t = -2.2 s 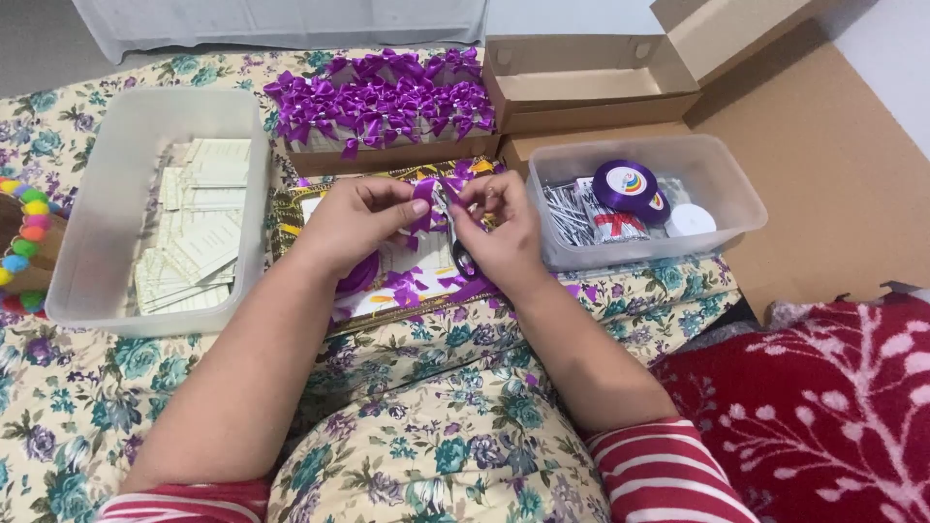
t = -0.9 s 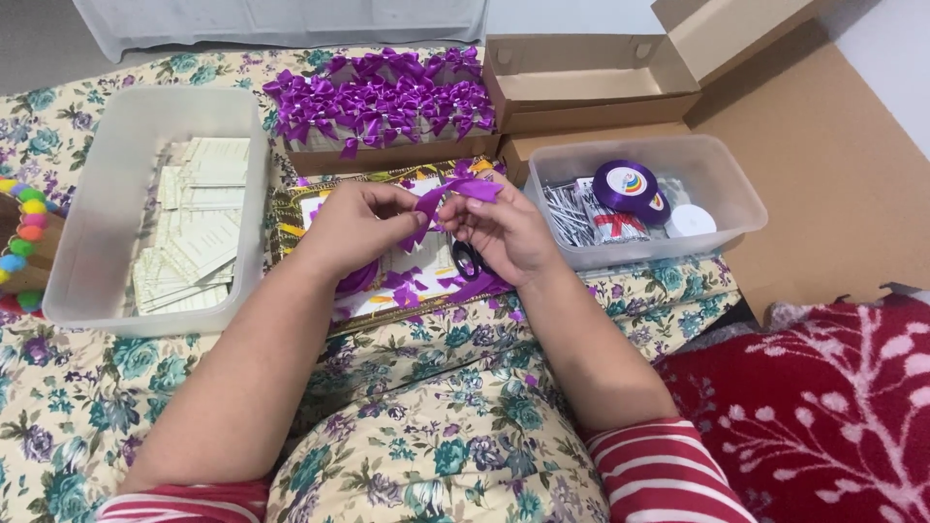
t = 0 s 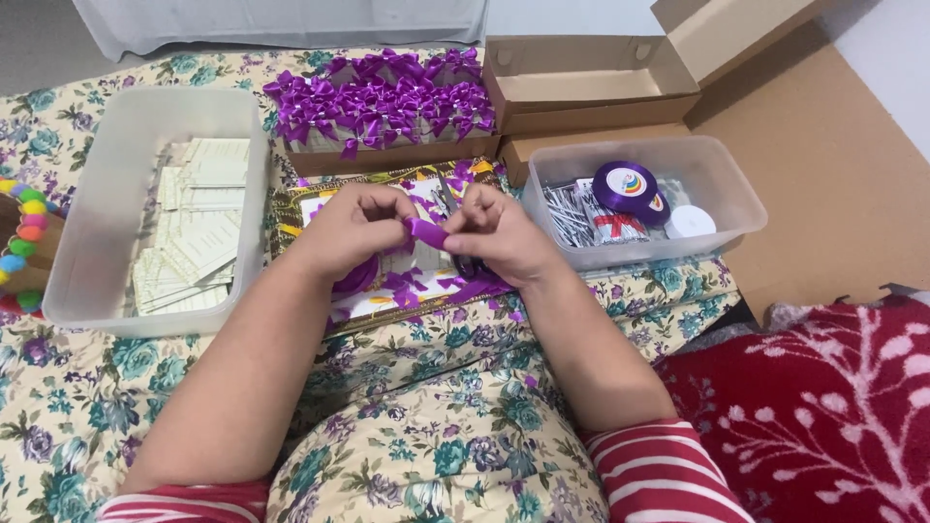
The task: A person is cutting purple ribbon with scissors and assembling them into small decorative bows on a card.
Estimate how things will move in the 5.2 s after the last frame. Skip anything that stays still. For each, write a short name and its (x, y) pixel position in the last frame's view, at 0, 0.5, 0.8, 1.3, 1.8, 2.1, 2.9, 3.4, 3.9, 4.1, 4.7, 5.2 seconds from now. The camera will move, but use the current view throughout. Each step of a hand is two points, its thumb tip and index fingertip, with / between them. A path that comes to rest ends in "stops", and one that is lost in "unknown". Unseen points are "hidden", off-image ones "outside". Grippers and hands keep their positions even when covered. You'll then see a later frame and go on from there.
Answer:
small purple ribbon bow: (429, 231) (440, 223) (439, 216) (435, 208) (432, 207) (429, 206) (435, 212) (435, 216) (438, 220) (438, 218) (433, 205) (443, 221)
left hand: (406, 244)/(420, 238) (425, 248)/(432, 231) (422, 215)/(420, 200) (429, 219)/(422, 204) (426, 229)/(419, 206) (423, 226)/(416, 177) (426, 226)/(426, 187) (425, 233)/(429, 198) (421, 227)/(424, 210) (420, 225)/(421, 207) (419, 211)/(414, 192) (428, 233)/(433, 218)
right hand: (444, 245)/(487, 220) (449, 223)/(494, 204) (441, 222)/(487, 214) (435, 215)/(487, 223) (438, 207)/(486, 222) (440, 221)/(481, 214) (454, 227)/(478, 208) (441, 221)/(480, 218) (494, 188)/(486, 207) (476, 190)/(485, 209) (460, 202)/(445, 208) (451, 232)/(451, 231)

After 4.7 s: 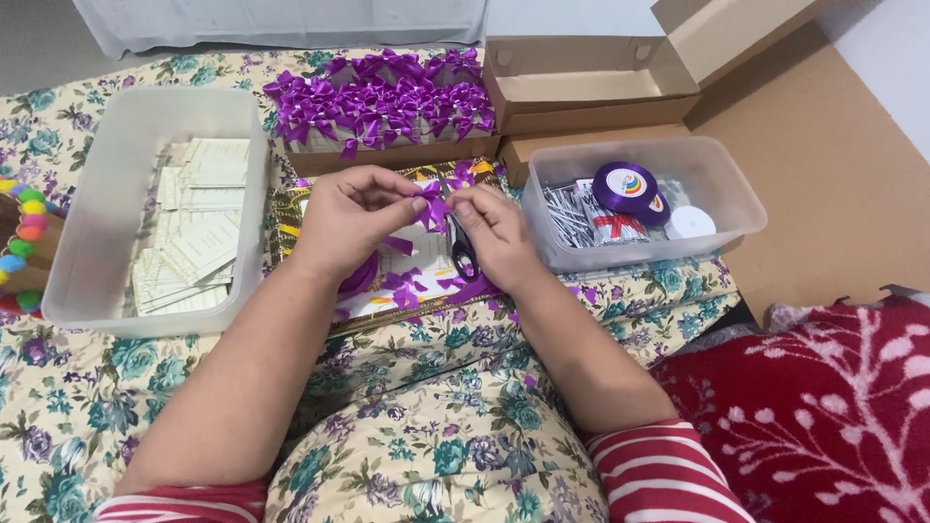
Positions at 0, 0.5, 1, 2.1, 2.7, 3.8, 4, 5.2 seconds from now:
small purple ribbon bow: (433, 205) (443, 221) (441, 220) (429, 215) (447, 254) (441, 235) (442, 233) (442, 222)
left hand: (419, 211)/(414, 192) (428, 233)/(433, 218) (424, 232)/(431, 217) (421, 221)/(416, 198) (427, 264)/(431, 244) (425, 238)/(429, 214) (424, 234)/(425, 215) (430, 237)/(433, 218)
right hand: (460, 202)/(445, 208) (451, 232)/(451, 231) (445, 233)/(451, 235) (445, 231)/(438, 218) (442, 220)/(446, 201) (441, 228)/(443, 221) stops

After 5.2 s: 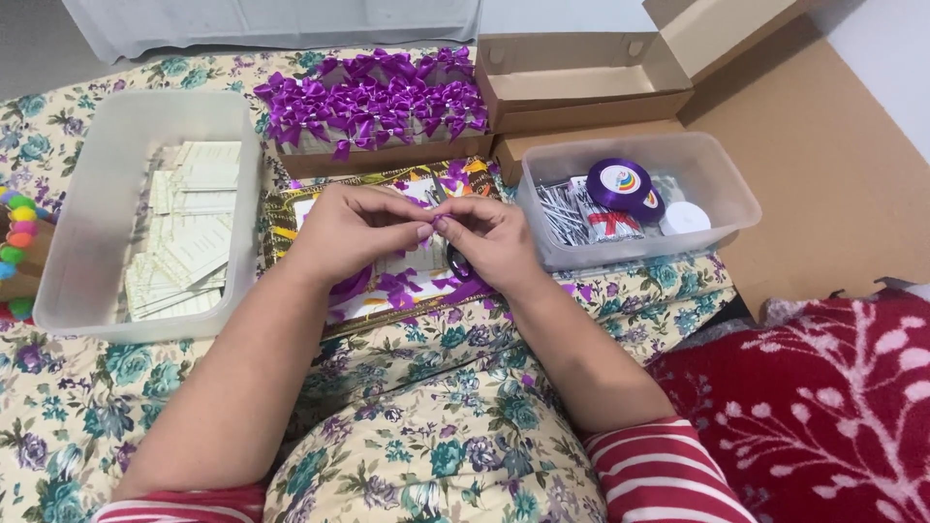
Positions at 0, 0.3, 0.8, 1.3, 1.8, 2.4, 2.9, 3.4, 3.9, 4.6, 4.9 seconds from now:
left hand: (423, 238)/(426, 219) (424, 237)/(423, 219) (426, 224)/(425, 217) (414, 222)/(418, 216) (418, 233)/(422, 229) (424, 224)/(432, 216) (426, 229)/(425, 204) (427, 227)/(432, 207) (424, 218)/(428, 213) (419, 229)/(414, 219) (428, 231)/(419, 205)

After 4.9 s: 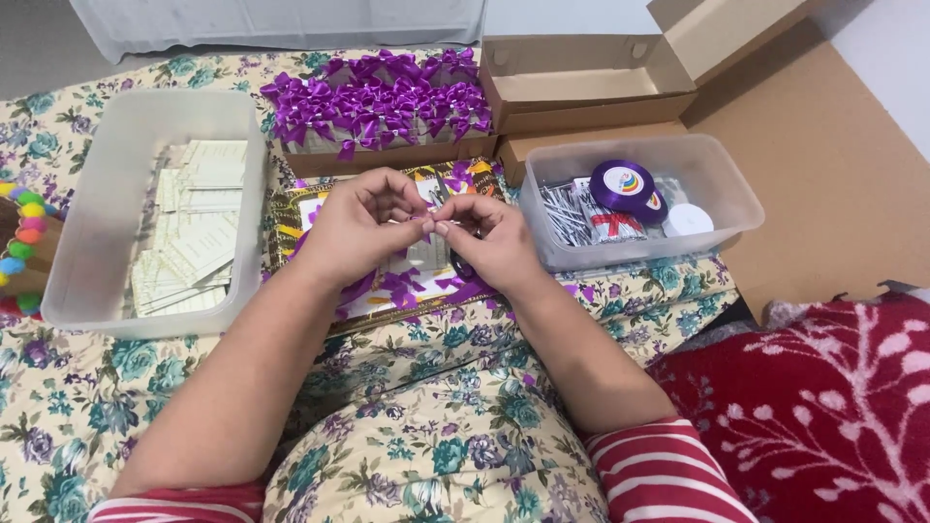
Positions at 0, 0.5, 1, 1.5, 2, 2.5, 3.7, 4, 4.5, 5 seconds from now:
small purple ribbon bow: (430, 219) (426, 227) (425, 231) (437, 225) (440, 250) (436, 205) (440, 224) (432, 228) (434, 229) (447, 238)
left hand: (430, 230)/(421, 205) (418, 229)/(419, 185) (420, 237)/(423, 194) (418, 233)/(424, 183) (430, 265)/(448, 202) (421, 207)/(422, 182) (427, 227)/(436, 168) (419, 231)/(426, 155) (424, 237)/(427, 151) (428, 248)/(429, 151)
right hand: (437, 230)/(439, 218) (436, 230)/(438, 222) (433, 230)/(436, 225) (456, 220)/(452, 209) (446, 218)/(449, 213) (439, 221)/(436, 215) (451, 227)/(440, 217) (434, 230)/(432, 221) (435, 230)/(436, 223) (462, 220)/(463, 220)

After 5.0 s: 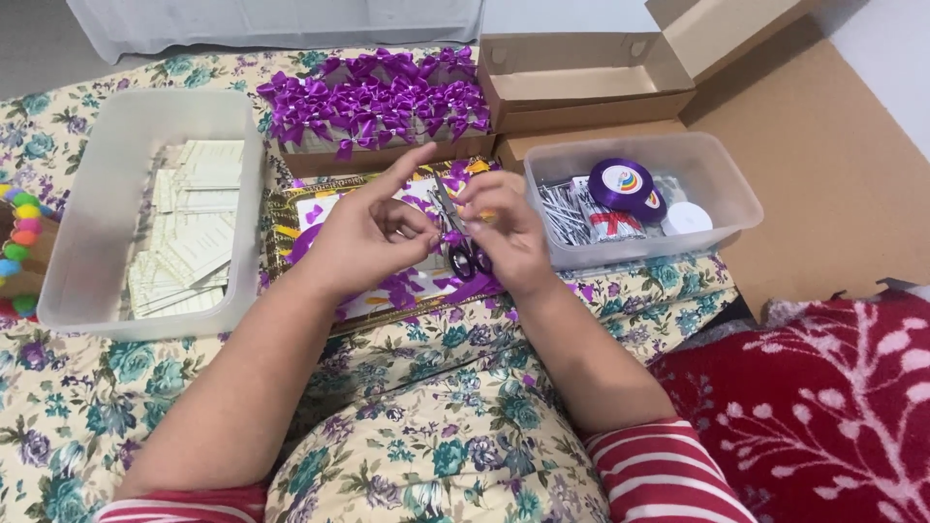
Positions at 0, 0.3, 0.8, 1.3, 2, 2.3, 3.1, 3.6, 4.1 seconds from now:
small purple ribbon bow: (448, 237) (448, 244) (449, 225) (454, 231) (448, 220) (440, 214) (440, 225) stops
left hand: (429, 247)/(429, 150) (430, 255)/(425, 140) (433, 236)/(422, 139) (435, 244)/(447, 171) (429, 221)/(441, 194) (424, 218)/(429, 210) (417, 226)/(426, 218) (417, 230)/(422, 222) (419, 232)/(424, 226)
right hand: (463, 219)/(464, 219) (447, 225)/(429, 232) (453, 223)/(440, 217) (447, 218)/(441, 217) (453, 214)/(441, 216) (441, 219)/(437, 215) (444, 232)/(437, 220) (440, 230)/(435, 221) (446, 234)/(442, 214)

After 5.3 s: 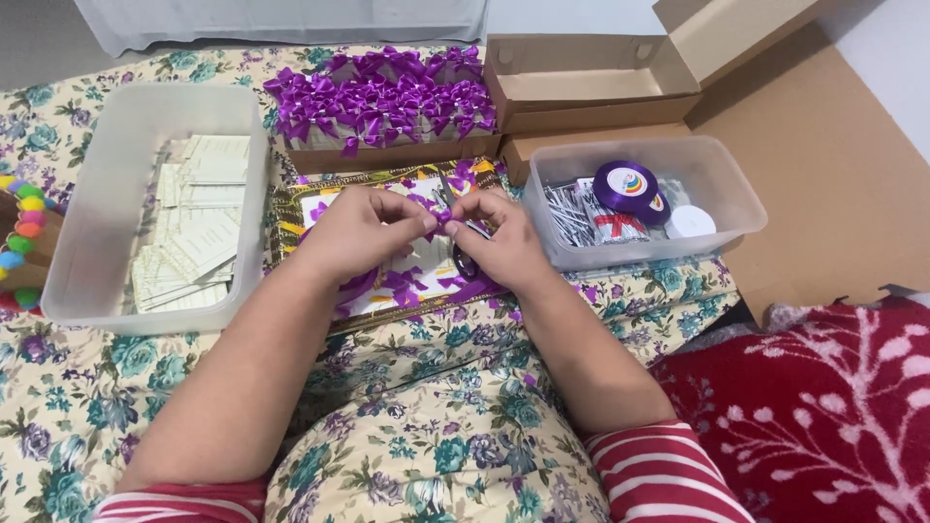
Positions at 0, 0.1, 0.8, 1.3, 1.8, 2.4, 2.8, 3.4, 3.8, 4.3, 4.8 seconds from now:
left hand: (421, 230)/(428, 228) (422, 222)/(427, 219) (425, 229)/(430, 233) (423, 228)/(424, 230) (419, 230)/(425, 229) (429, 247)/(434, 249) (422, 218)/(430, 230) (419, 226)/(423, 233) (430, 236)/(434, 233) (423, 223)/(424, 223) (423, 219)/(425, 222)
right hand: (451, 230)/(453, 217) (444, 242)/(451, 217) (442, 256)/(448, 245) (447, 230)/(449, 225) (447, 239)/(450, 231) (444, 227)/(444, 235) (442, 234)/(450, 212) (442, 243)/(453, 204) (444, 242)/(456, 203) (441, 232)/(442, 228) (434, 246)/(437, 244)

